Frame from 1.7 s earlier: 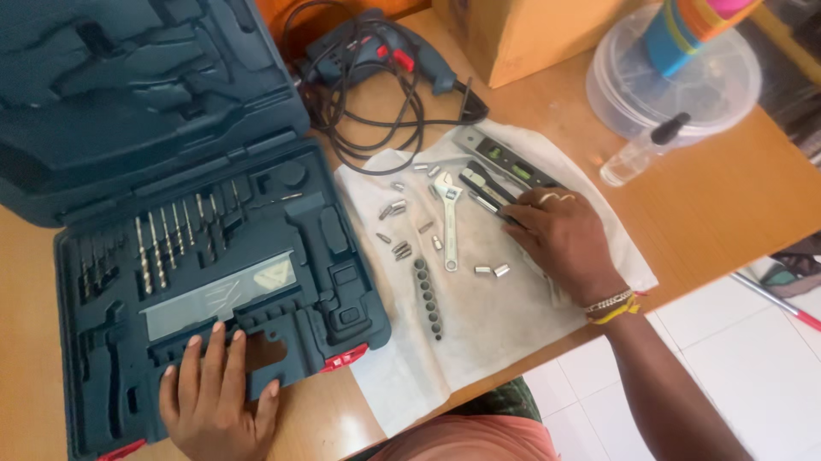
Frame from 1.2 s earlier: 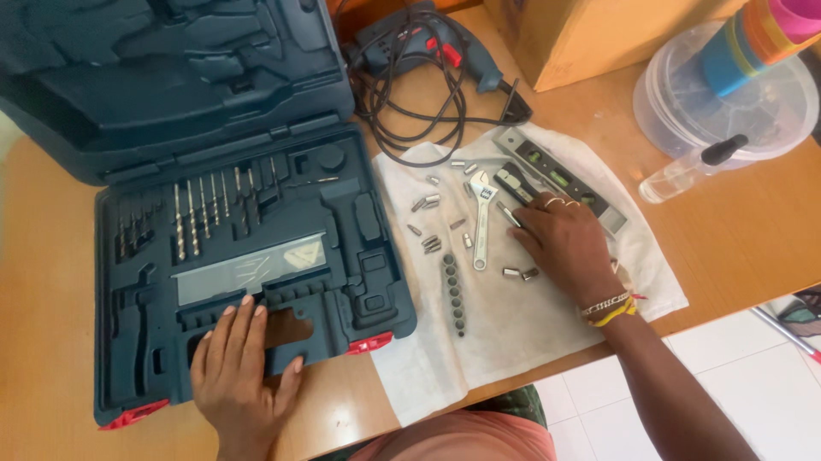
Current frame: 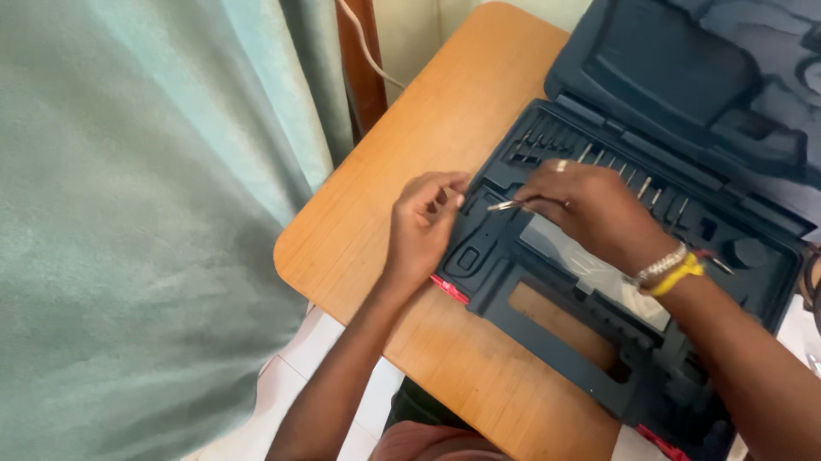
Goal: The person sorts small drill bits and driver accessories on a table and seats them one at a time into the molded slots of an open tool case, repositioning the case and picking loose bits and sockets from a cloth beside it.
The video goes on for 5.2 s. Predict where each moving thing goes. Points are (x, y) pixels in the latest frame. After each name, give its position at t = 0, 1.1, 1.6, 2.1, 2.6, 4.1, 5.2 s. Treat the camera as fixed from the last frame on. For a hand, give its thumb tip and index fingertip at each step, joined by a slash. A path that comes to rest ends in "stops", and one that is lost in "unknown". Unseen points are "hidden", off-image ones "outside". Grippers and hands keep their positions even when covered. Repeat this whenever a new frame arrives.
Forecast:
silver cylindrical bit holder: (505, 205) (475, 189) (472, 199) (505, 194) (503, 201) (489, 209) (485, 199)
left hand: (456, 199)/(461, 180) (461, 206)/(467, 203) (456, 192)/(453, 186) (483, 217)/(476, 204) (482, 213)/(480, 205) (484, 211)/(485, 202) (469, 193)/(466, 206)
right hand: (524, 209)/(518, 199) (503, 177)/(493, 161) (496, 191)/(484, 181) (496, 206)/(491, 199) (495, 208)/(487, 197) (499, 215)/(484, 206) (543, 189)/(533, 179)

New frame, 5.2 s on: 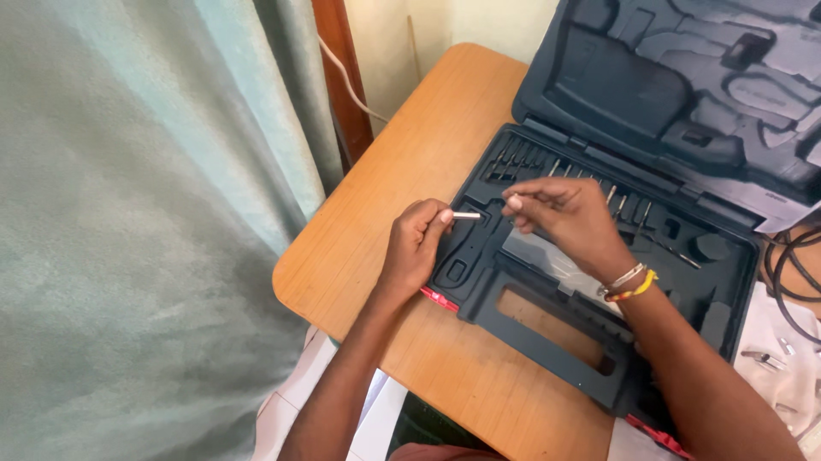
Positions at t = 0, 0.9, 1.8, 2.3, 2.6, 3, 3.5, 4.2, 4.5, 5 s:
silver cylindrical bit holder: (463, 215) (465, 219) (456, 213) (449, 214) (448, 212) (443, 215) (465, 220) (507, 231) stops
left hand: (449, 211)/(447, 223) (438, 207)/(442, 206) (433, 212)/(439, 206) (451, 224)/(454, 215) (450, 224)/(453, 219) (448, 225)/(445, 203) (445, 225)/(447, 204) (440, 197)/(454, 208) (430, 208)/(445, 218) (544, 350)/(528, 336)
right hand: (515, 203)/(505, 195) (474, 228)/(471, 213) (469, 215)/(458, 187) (467, 207)/(465, 202) (466, 211)/(466, 196) (468, 228)/(453, 225) (469, 228)/(448, 224) (726, 296)/(703, 272) (763, 325)/(750, 295) (801, 262)/(782, 254)

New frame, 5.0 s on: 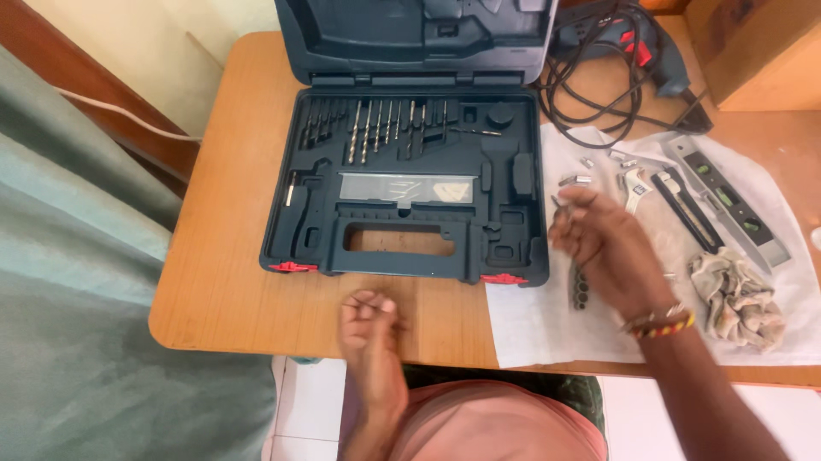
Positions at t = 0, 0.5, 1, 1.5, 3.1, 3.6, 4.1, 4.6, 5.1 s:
dark blue plastic tool case: (413, 122) (390, 105) (385, 122) (406, 217) (412, 219) (421, 224) (406, 232) (411, 226) (411, 226)
thin dark drill bit: (476, 131) (476, 131) (476, 131) (476, 131) (476, 131) (476, 131) (476, 131) (361, 311) (332, 245)
left hand: (380, 298)/(369, 288) (388, 254)/(370, 237) (361, 261)/(336, 242) (258, 257)/(256, 240) (226, 224)/(230, 220) (232, 224)/(212, 205) (244, 242)/(220, 210) (311, 293)/(316, 261) (327, 251)/(331, 229)
right hand: (576, 209)/(564, 203) outside outside (633, 142)/(665, 142) (693, 272)/(659, 305) (687, 293)/(651, 313) (489, 312)/(476, 294) (377, 302)/(388, 300) (362, 250)/(363, 241)

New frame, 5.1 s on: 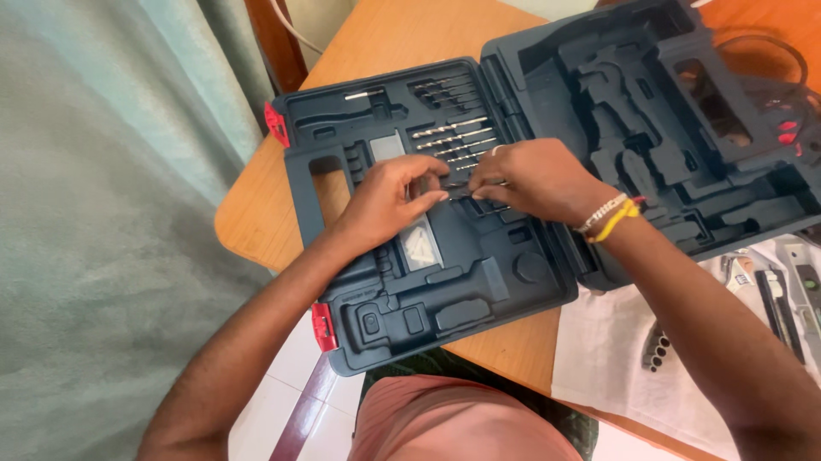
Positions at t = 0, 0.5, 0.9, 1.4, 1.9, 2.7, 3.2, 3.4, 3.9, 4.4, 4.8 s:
thin dark drill bit: (459, 191) (461, 199) (474, 199) (490, 199) (497, 197) (508, 192) stops
left hand: (444, 200)/(444, 177) (453, 210)/(447, 204) (457, 206)/(450, 204) (464, 207)/(456, 206) (466, 205)/(464, 208) (462, 207)/(463, 208) (465, 207)/(471, 208) (465, 210)/(472, 209) (464, 207)/(467, 207) (471, 206)/(477, 206) (459, 179)/(463, 178)
right hand: (478, 198)/(476, 189) (472, 201)/(474, 197) (478, 194)/(475, 190) (558, 233)/(554, 215) (552, 240)/(551, 222) (551, 242)/(552, 224) (551, 246)/(549, 228) stops

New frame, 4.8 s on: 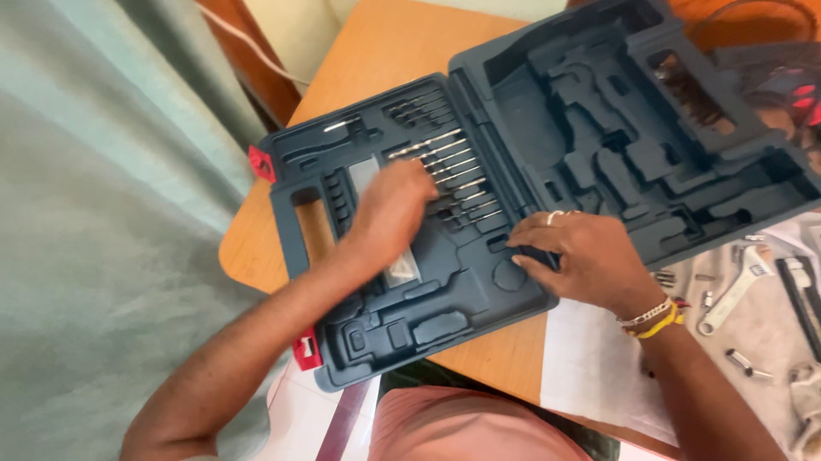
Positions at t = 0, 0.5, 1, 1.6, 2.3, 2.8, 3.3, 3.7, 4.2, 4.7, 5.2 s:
dark blue plastic tool case: (485, 190) (485, 190) (485, 190) (485, 190) (485, 190) (485, 190) (485, 190) (485, 190) (485, 190) (476, 200) (462, 187)
short silver screwdriver bit: hidden hidden hidden hidden (451, 284) (508, 280) (506, 284) (503, 289) (504, 290) (508, 278) (434, 245)
left hand: (425, 200)/(429, 199) (438, 209)/(432, 211) (435, 210)/(436, 211) (445, 212)/(442, 209) (442, 310)/(439, 285) (506, 291)/(508, 275) (499, 289)/(502, 286) (494, 293)/(502, 286) (492, 294)/(499, 288) (478, 344)/(460, 302) (343, 306)/(318, 276)
right hand: (517, 262)/(513, 246) (518, 260)/(513, 244) (517, 256)/(513, 232) (518, 253)/(515, 224) (524, 260)/(511, 224) (521, 288)/(519, 275) (517, 296)/(514, 282) (514, 295)/(516, 284) (512, 299)/(512, 284) (518, 280)/(509, 264) (448, 247)/(439, 238)

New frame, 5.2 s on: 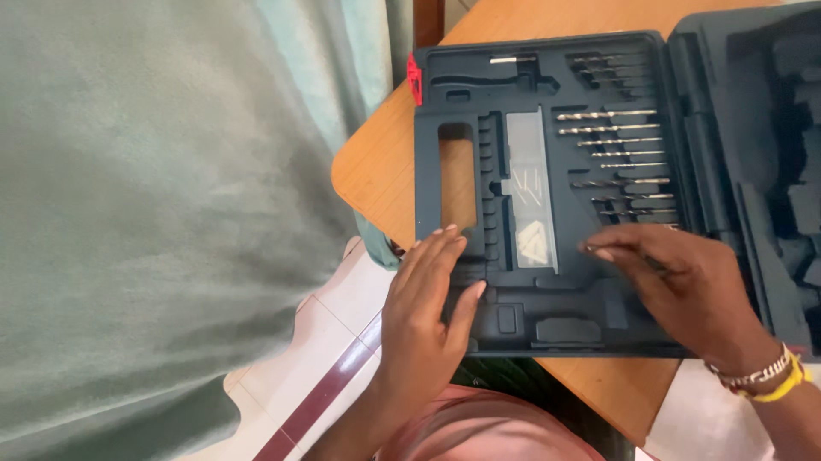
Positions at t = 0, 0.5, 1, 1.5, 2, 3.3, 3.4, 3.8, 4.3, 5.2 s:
dark blue plastic tool case: (654, 192) (645, 172) (652, 174) (648, 168) stops
short silver screwdriver bit: (586, 247) (526, 202) (517, 151) (510, 150) (513, 145) (647, 187) (628, 176) (548, 130) (492, 101) (491, 113)
left hand: (476, 285)/(460, 243) (447, 154)/(455, 126) (438, 137)/(456, 105) (433, 143)/(450, 97) (431, 138)/(449, 94) (434, 133)/(448, 94) (435, 134)/(448, 94) (435, 129)/(446, 82) stops
right hand: (606, 256)/(595, 241) (536, 202)/(529, 194) (526, 153)/(520, 149) (521, 147)/(517, 143) (524, 143)/(517, 139) (664, 197)/(653, 175) (650, 184)/(637, 165) (571, 132)/(555, 123) (506, 102)/(507, 97) (502, 116)/(501, 110)

